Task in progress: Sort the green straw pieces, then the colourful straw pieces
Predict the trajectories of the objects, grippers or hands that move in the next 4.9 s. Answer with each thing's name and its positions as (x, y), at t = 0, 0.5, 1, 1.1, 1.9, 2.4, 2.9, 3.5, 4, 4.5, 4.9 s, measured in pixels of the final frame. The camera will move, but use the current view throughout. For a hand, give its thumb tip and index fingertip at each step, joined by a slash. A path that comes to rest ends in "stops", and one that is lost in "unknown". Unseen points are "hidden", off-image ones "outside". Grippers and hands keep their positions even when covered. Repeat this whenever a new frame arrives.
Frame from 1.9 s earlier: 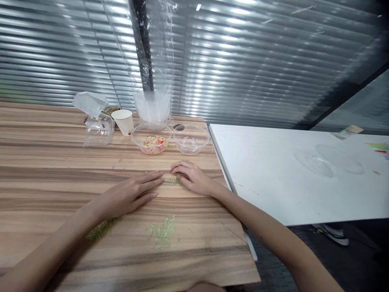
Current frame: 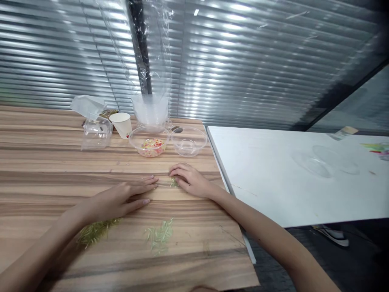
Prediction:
left hand: (150, 200)/(160, 185) (147, 212)/(165, 197) (149, 198)/(160, 191) (150, 197)/(161, 192) (150, 192)/(157, 190) (150, 193)/(157, 190) (149, 194)/(157, 191) (149, 196)/(158, 191) stops

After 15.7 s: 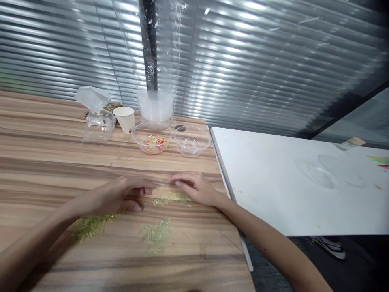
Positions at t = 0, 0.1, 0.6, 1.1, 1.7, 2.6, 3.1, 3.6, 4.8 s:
left hand: (140, 205)/(154, 192) (141, 206)/(155, 196) (133, 190)/(147, 181) (125, 199)/(132, 200) (125, 196)/(136, 195) (127, 207)/(133, 213) (126, 189)/(129, 189) (128, 195)/(127, 190) (154, 204)/(152, 202)

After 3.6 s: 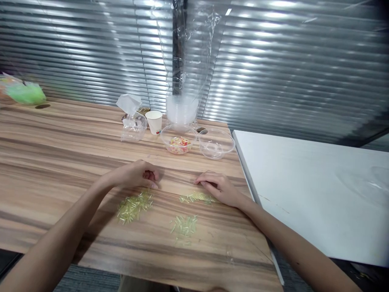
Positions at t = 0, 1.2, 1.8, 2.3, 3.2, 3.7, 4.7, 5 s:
left hand: (158, 188)/(156, 185) (180, 199)/(178, 197) (182, 194)/(180, 198) (186, 195)/(186, 200) (192, 210)/(190, 219) (179, 187)/(180, 192) (188, 201)/(186, 206) (184, 197)/(186, 205)

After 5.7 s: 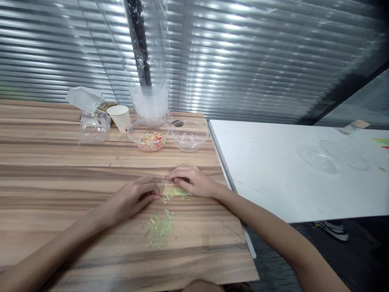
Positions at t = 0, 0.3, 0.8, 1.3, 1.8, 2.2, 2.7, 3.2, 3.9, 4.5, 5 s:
small bunch of green straw pieces: (175, 192) (175, 192) (175, 192) (175, 192) (175, 192) (175, 192) (175, 192) (175, 192) (175, 192) (180, 193) (183, 194)
left hand: (156, 193)/(157, 200) (156, 193)/(157, 199) (155, 194)/(155, 200) (155, 194)/(154, 200) (155, 195)/(154, 201) (154, 196)/(154, 200) (146, 193)/(148, 201) (145, 201)/(141, 206) (158, 203)/(171, 181) (163, 216)/(177, 193) (165, 218)/(179, 197)
right hand: (176, 179)/(166, 183) (176, 180)/(166, 183) (176, 179)/(167, 183) (176, 180)/(166, 183) (177, 180)/(166, 183) (176, 180)/(166, 183) (177, 181)/(167, 184) (177, 180)/(167, 184) (176, 180)/(166, 184) (180, 191)/(173, 186) (178, 190)/(175, 187)

